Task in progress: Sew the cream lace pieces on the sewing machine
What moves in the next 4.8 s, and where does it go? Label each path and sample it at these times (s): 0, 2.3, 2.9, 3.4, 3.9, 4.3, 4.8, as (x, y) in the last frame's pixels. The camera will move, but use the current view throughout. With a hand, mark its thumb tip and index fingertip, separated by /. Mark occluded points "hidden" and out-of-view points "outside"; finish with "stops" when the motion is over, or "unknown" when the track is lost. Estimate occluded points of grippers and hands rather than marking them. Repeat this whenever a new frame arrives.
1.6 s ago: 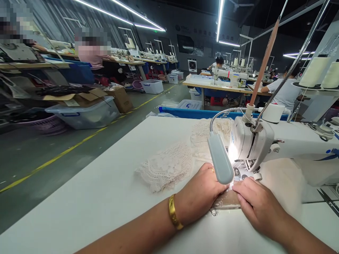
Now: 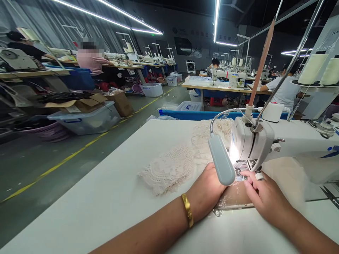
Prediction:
cream lace piece: (208, 159) (219, 172) hidden hidden hidden hidden hidden
cream lace piece: hidden hidden (223, 223) (222, 220) (230, 236) (231, 224) (227, 222)
left hand: (228, 180)/(233, 186) (155, 146)/(156, 153) (207, 210)/(208, 213) (211, 208)/(206, 216) (232, 224)/(223, 237) (229, 198)/(223, 206) (232, 195)/(223, 204)
right hand: (248, 182)/(239, 177) (227, 236)/(225, 244) (240, 210)/(235, 215) (237, 215)/(230, 219) (242, 195)/(234, 197) (233, 206)/(237, 205) (235, 205)/(237, 202)

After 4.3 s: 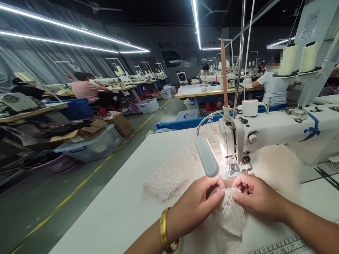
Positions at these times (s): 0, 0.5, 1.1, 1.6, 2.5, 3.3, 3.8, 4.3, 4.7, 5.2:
cream lace piece: (229, 214) (225, 212) (228, 214) (229, 214) (224, 202) (223, 200) (223, 200) (224, 196) (227, 196) (228, 190)
left hand: (225, 192)/(220, 200) (227, 188)/(221, 198) (228, 190)/(223, 201) (227, 189)/(225, 197) (233, 187)/(226, 186) (220, 183)/(220, 182) (220, 184)/(223, 195) (221, 185)/(221, 198) (226, 185)/(229, 188) (228, 185)/(230, 180)
right hand: (229, 198)/(235, 197) (231, 197)/(234, 194) (232, 194)/(236, 194) (233, 191)/(238, 194) (243, 196)/(248, 201) (247, 197)/(231, 200) (247, 199)/(229, 199) (248, 197)/(231, 199) (246, 196)/(231, 198) (245, 192)/(232, 192)

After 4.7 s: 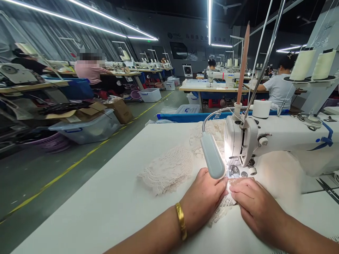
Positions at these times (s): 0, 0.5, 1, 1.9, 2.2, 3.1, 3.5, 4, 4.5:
cream lace piece: (225, 198) (227, 192) (227, 190) (227, 189) (228, 187) (226, 182) (228, 181) (227, 177) (203, 157)
left hand: (225, 187)/(227, 190) (227, 187)/(229, 182) (227, 188)/(229, 184) (226, 187)/(231, 180) (224, 187)/(231, 180) (224, 181)/(228, 190) (226, 187)/(231, 196) (225, 180)/(227, 190) (224, 179)/(228, 185)
right hand: (245, 201)/(229, 201) (244, 196)/(231, 195) (243, 196)/(238, 204) (244, 196)/(237, 203) (245, 197)/(235, 202) (243, 196)/(231, 195) (243, 196)/(237, 206) (241, 189)/(231, 187) (241, 188)/(233, 189)

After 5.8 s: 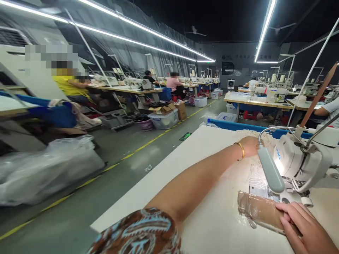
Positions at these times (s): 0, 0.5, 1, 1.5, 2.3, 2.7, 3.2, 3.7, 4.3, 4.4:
cream lace piece: (255, 166) (251, 151) (251, 151) hidden hidden hidden hidden hidden hidden hidden
cream lace piece: hidden (217, 172) (221, 186) (270, 240) (271, 238) (271, 238) (272, 240) (254, 216) (258, 212) (257, 212)
left hand: (262, 151)/(260, 149) (214, 170)/(214, 169) (227, 171)/(226, 177) (277, 209)/(271, 211) (279, 211)/(271, 215) (278, 208)/(271, 216) (275, 205)/(268, 217) unknown

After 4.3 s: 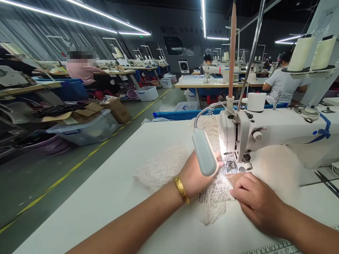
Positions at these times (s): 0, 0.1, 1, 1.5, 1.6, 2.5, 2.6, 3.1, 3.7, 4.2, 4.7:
cream lace piece: (216, 197) (215, 198) (220, 198) (223, 188) (223, 188) (224, 184) (224, 184) (227, 180) (224, 178) (226, 178) (227, 176)
left hand: (223, 162)/(216, 169) (223, 166)/(219, 171) (223, 176)/(221, 186) (226, 181)/(227, 176) (224, 179)/(226, 177) (223, 178)/(224, 179) (223, 178)/(223, 182) (224, 182)/(225, 191) (228, 181)/(225, 184) stops
right hand: (244, 198)/(232, 203) (244, 198)/(233, 203) (243, 198)/(227, 199) (242, 192)/(228, 193) (242, 191)/(229, 192) (241, 191)/(234, 198) (240, 191)/(232, 196) (238, 189)/(229, 185) (237, 192)/(229, 192) (237, 191)/(233, 198) (237, 191)/(227, 191)

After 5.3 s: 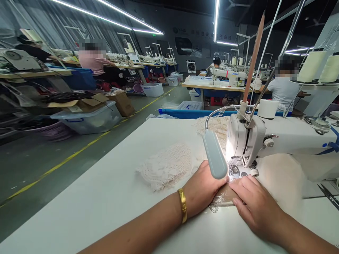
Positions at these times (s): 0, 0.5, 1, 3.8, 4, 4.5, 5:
cream lace piece: (227, 178) (204, 155) (202, 152) (205, 160) (205, 160) hidden hidden
cream lace piece: hidden hidden hidden (223, 190) (226, 220) (224, 230) (230, 227)
left hand: (227, 180)/(229, 185) (227, 180)/(229, 187) (225, 179)/(228, 183) (209, 215)/(201, 222) (216, 238)/(205, 251) (218, 207)/(218, 206) (231, 208)/(225, 220)

